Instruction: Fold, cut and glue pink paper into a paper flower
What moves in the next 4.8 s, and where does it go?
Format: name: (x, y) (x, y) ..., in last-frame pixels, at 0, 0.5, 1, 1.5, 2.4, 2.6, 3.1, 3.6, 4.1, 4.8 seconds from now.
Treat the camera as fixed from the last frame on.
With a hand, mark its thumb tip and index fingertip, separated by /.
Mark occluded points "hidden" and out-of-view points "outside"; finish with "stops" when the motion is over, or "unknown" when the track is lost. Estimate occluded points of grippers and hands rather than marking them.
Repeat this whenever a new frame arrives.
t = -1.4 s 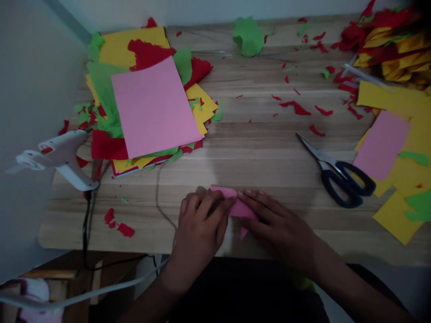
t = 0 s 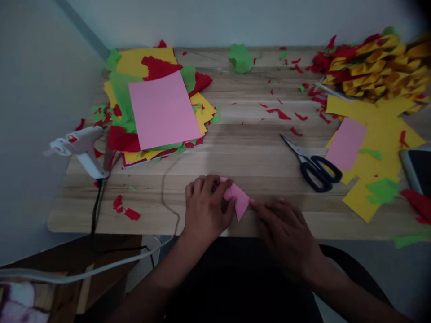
folded pink paper: (237, 197) (232, 192) (233, 194) (235, 194) (234, 193) (234, 189) (231, 185) stops
left hand: (231, 197)/(231, 180) (232, 196)/(227, 180) (230, 192)/(226, 179) (233, 194)/(225, 179) (228, 192)/(222, 177) stops
right hand: (264, 219)/(251, 205) (244, 198)/(232, 181) (241, 199)/(229, 177) (248, 199)/(243, 184) (241, 198)/(242, 182) (237, 193)/(238, 177) (224, 184)/(224, 169) (225, 184)/(225, 169) (231, 195)/(230, 179) (234, 199)/(234, 181)

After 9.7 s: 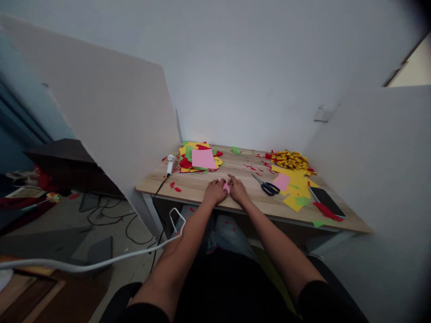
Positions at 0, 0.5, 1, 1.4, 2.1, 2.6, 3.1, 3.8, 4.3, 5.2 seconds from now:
folded pink paper: (226, 188) (227, 186) (228, 189) (230, 188) (227, 186) (230, 181) (232, 185) (236, 188) (238, 182) (234, 171)
left hand: (228, 189)/(225, 182) (228, 188)/(226, 182) (228, 189)/(226, 183) (227, 187)/(223, 182) (223, 178)/(222, 176) (228, 179)/(227, 177) (230, 181)/(230, 179) (234, 183)/(233, 181) (230, 179)/(230, 179) (231, 168)/(224, 172)
right hand: (225, 185)/(226, 179) (224, 186)/(226, 179) (233, 188)/(235, 184) (230, 189)/(233, 183) (227, 193)/(231, 178) (234, 183)/(235, 179) (237, 182)/(237, 181) (238, 182)/(237, 179) (240, 181)/(240, 180) (264, 183)/(266, 180)

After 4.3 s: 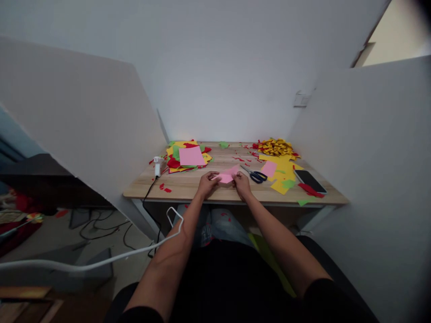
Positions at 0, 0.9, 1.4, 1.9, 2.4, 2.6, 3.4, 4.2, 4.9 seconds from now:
folded pink paper: (227, 176) (215, 165) (214, 167) (216, 173) (216, 180) (221, 180) (217, 178) (215, 176) (212, 176)
scissors with dark blue handles: (254, 175) (252, 174) (254, 175) (246, 193) (240, 220) (236, 219) (237, 214) (233, 213) (232, 214)
left hand: (218, 174)/(219, 173) (210, 162)/(206, 167) (211, 167)/(204, 158) (206, 165)/(204, 169) (208, 171)/(203, 170) (211, 177)/(204, 169) (219, 181)/(211, 182) (219, 179)/(209, 183) (216, 178)/(207, 186)
right hand: (229, 174)/(229, 173) (253, 173)/(255, 171) (255, 172)/(258, 170) (250, 200)/(241, 189) (228, 242)/(225, 212) (226, 239)/(223, 211) (233, 239)/(225, 217) (218, 245)/(218, 219) (220, 249)/(218, 225)

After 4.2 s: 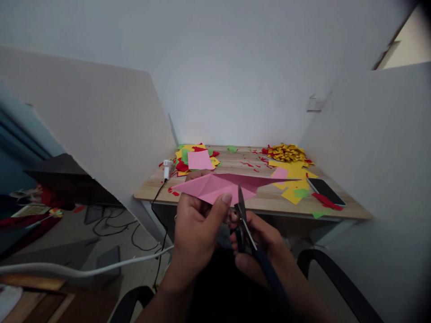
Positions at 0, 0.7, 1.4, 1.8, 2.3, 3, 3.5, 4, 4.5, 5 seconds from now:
folded pink paper: (227, 188) (224, 187) (224, 189) (224, 189) (226, 191) (224, 191) (226, 192) (223, 189) (212, 175) (220, 188)
scissors with dark blue handles: (246, 229) (244, 229) (241, 227) (241, 227) (242, 227) (241, 227) (242, 228) (240, 226) (261, 184) (253, 201)
left hand: (231, 191)/(221, 195) (228, 191)/(218, 197) (230, 191)/(221, 196) (229, 191)/(220, 198) (230, 191)/(217, 194) (228, 194)/(216, 183) (230, 195)/(218, 183) (226, 190)/(214, 183) (203, 178)/(205, 179) (214, 177)/(206, 181)
right hand: (229, 263)/(229, 232) (230, 266)/(228, 239) (230, 255)/(230, 238) (229, 251)/(231, 240) (228, 249)/(229, 235) (232, 244)/(231, 237) (233, 245)/(232, 238) (232, 247)/(228, 235) (262, 190)/(262, 184) (251, 206)/(246, 196)

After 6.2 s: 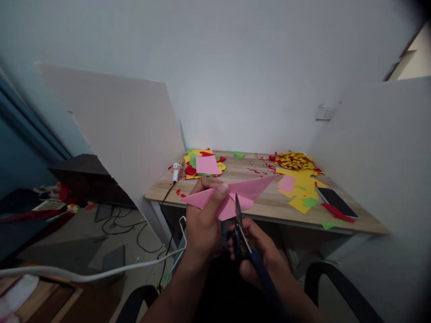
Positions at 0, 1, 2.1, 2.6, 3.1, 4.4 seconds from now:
folded pink paper: (232, 196) (242, 203) (242, 204) (243, 204) (227, 189) (242, 194)
scissors with dark blue handles: (242, 233) (248, 226) (249, 227) (249, 227) (248, 233) (284, 191)
left hand: (224, 186)/(219, 192) (235, 191)/(228, 200) (238, 193)/(230, 202) (238, 193)/(232, 200) (221, 179)/(215, 186) (240, 188)/(229, 183)
right hand: (234, 270)/(229, 237) (235, 259)/(232, 227) (235, 260)/(232, 226) (236, 258)/(231, 225) (244, 252)/(238, 223) (282, 193)/(286, 192)

